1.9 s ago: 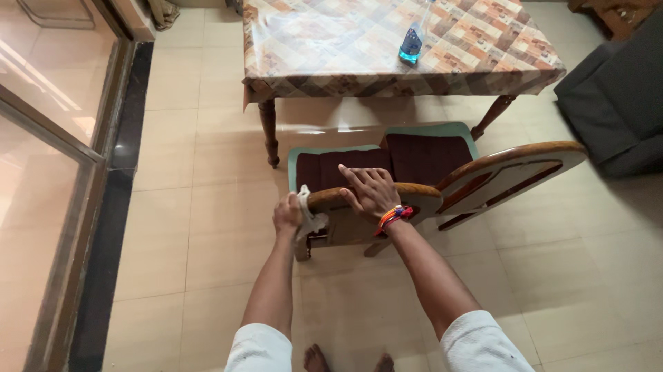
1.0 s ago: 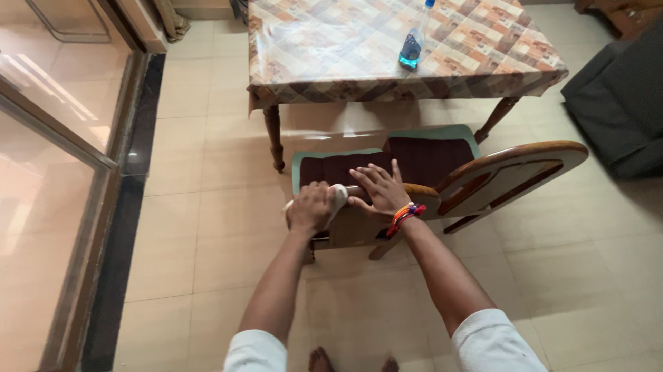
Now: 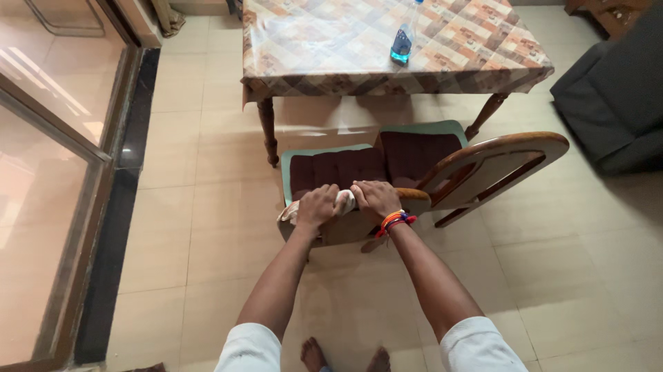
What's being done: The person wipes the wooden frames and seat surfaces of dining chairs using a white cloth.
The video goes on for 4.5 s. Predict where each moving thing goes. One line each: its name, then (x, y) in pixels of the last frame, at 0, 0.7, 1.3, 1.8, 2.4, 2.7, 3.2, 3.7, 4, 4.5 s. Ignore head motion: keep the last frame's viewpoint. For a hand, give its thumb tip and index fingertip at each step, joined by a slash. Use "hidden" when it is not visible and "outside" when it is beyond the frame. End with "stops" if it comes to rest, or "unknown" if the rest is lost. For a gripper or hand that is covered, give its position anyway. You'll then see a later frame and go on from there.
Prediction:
white cloth: (343, 200) (311, 202) (311, 205) (312, 208) (342, 197) (338, 196) (321, 212) (333, 210) (331, 207) (332, 198)
wooden dining chair with brown cushion: (342, 202) (340, 202) (335, 202) (338, 203) (338, 201) (332, 192) (317, 183) (329, 173) (327, 170) (325, 167)
left hand: (344, 194)/(333, 195) (303, 185)/(301, 188) (301, 192)/(303, 192) (301, 193)/(303, 194) (343, 196)/(336, 188) (339, 190)/(336, 192) (333, 189)/(339, 192) (350, 182)/(355, 187) (347, 179)/(355, 186) (350, 168)/(360, 175)
right hand: (353, 185)/(354, 186) (352, 179)/(351, 177) (351, 180)/(352, 179) (354, 180)/(355, 179) (354, 193)/(349, 181) (351, 187)/(354, 189) (348, 184)/(356, 183) (362, 183)/(376, 171) (366, 187)/(398, 178) (369, 184)/(394, 178)

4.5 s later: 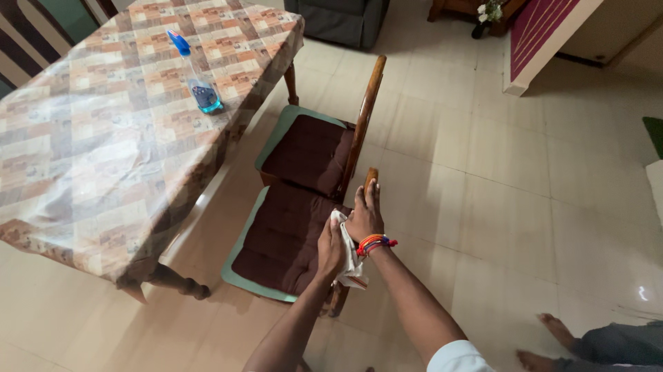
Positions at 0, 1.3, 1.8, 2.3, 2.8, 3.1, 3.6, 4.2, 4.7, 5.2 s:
white cloth: (350, 256) (368, 219) (376, 225) (385, 232) (381, 229) (385, 218) (376, 251) (390, 220) (376, 251) (383, 237)
wooden dining chair with brown cushion: (306, 246) (317, 217) (319, 208) (325, 214) stops
left hand: (333, 222)/(337, 215) (366, 218)/(370, 207) (376, 229)/(375, 213) (384, 238)/(384, 220) (386, 236)/(385, 216) (389, 234)/(390, 214) (383, 259)/(380, 239) (395, 233)/(394, 210) (385, 259)/(380, 238) (390, 241)/(391, 224)
right hand: (353, 213)/(362, 186) (381, 233)/(380, 218) (382, 225)/(380, 223) (393, 228)/(391, 225) (395, 225)/(393, 220) (394, 222)/(391, 218) (397, 222)/(394, 218) (403, 228)/(399, 223) stops

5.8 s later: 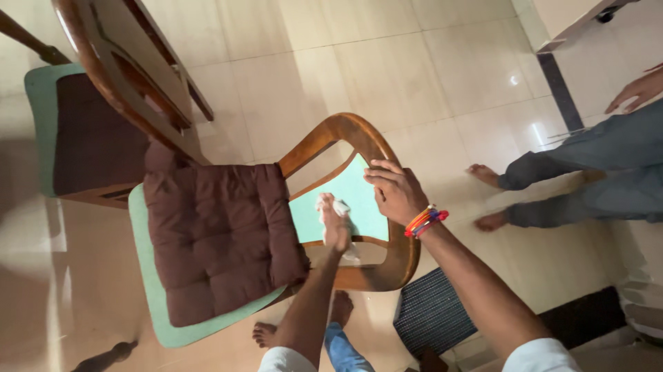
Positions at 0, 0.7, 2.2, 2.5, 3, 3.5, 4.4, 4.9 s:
white cloth: (339, 212) (351, 177) (332, 216) (366, 219) (324, 219) (335, 189) (327, 209) (347, 165)
wooden dining chair with brown cushion: (278, 227) (279, 225) (278, 227) (276, 224) (278, 225) (281, 225) (289, 228) (294, 226)
left hand: (345, 211)/(328, 194) (370, 194)/(357, 166) (342, 214)/(325, 200) (384, 234)/(370, 210) (332, 223)/(317, 206) (348, 195)/(332, 173) (335, 211)/(319, 194) (363, 177)/(350, 151)

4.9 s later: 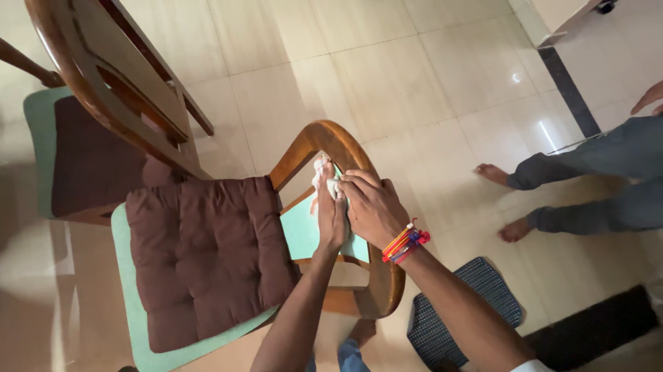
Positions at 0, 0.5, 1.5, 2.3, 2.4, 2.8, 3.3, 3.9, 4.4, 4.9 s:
white cloth: (325, 178) (323, 134) (306, 117) (312, 124) (313, 132) (312, 116) (318, 140) (323, 127) (324, 187) (322, 181)
wooden dining chair with brown cushion: (267, 246) (262, 235) (259, 213) (260, 209) (262, 213) (260, 218) (261, 223) (265, 219) (265, 227) (266, 234)
left hand: (342, 190)/(328, 164) (332, 150)/(324, 118) (311, 127)/(303, 101) (324, 134)/(313, 105) (329, 142)/(320, 110) (320, 125)/(314, 99) (333, 155)/(325, 125) (338, 149)/(338, 115) (341, 214)/(338, 186) (343, 200)/(333, 173)
right hand: (351, 204)/(342, 186) (347, 197)/(342, 183) (343, 189)/(343, 183) (341, 188)/(341, 181) (342, 189)/(341, 182) (342, 190)/(341, 184) (345, 191)/(344, 187) (343, 188)/(342, 183) (344, 193)/(344, 187) (346, 194)/(346, 188)

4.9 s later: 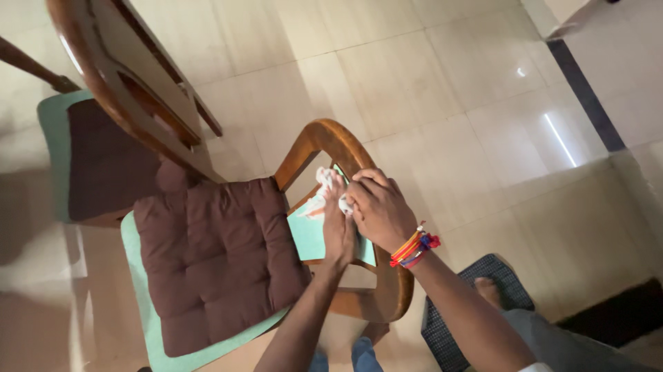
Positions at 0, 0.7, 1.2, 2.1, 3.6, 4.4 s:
white cloth: (329, 191) (353, 245) (321, 232) (326, 223) (307, 230) (334, 198)
left hand: (351, 211)/(340, 183) (361, 260)/(345, 225) (328, 232)/(308, 222) (326, 223)/(310, 207) (312, 227)/(302, 228) (343, 208)/(324, 187)
right hand: (354, 206)/(354, 200) (359, 205)/(356, 201) (358, 205)/(359, 203) (359, 199)/(361, 199) (371, 195)/(373, 194) (365, 194)/(366, 193)

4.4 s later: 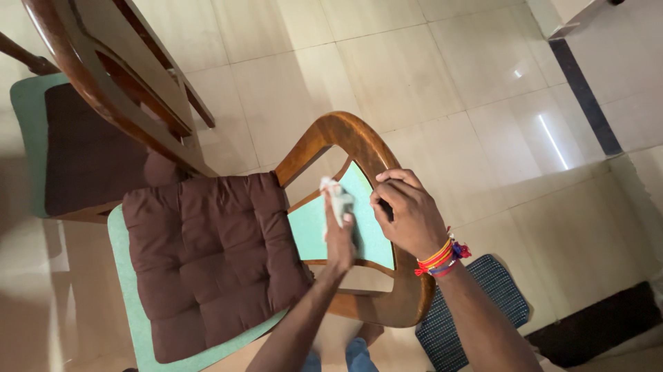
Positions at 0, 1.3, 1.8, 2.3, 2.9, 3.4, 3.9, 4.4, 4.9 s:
white cloth: (338, 202) (316, 195) (301, 205) (368, 205) (308, 223) (334, 225) (411, 273) (400, 307) (359, 308)
wooden dining chair with brown cushion: (275, 246) (277, 242) (275, 237) (272, 235) (271, 241) (274, 245) (274, 257) (279, 272) (285, 288)
left hand: (348, 214)/(326, 189) (322, 205)/(326, 191) (313, 212)/(301, 198) (383, 227)/(356, 197) (319, 231)/(310, 216) (347, 235)/(329, 222) (430, 291)/(402, 248) (418, 329)/(403, 291) (371, 319)/(355, 297)
right hand: (376, 202)/(378, 201) (386, 199)/(384, 199) (384, 200)/(381, 197) (380, 200)/(378, 197) (386, 198)/(383, 195) (383, 199)/(381, 197) (383, 205)/(381, 203) (391, 210)/(389, 210) (390, 222)/(391, 223)

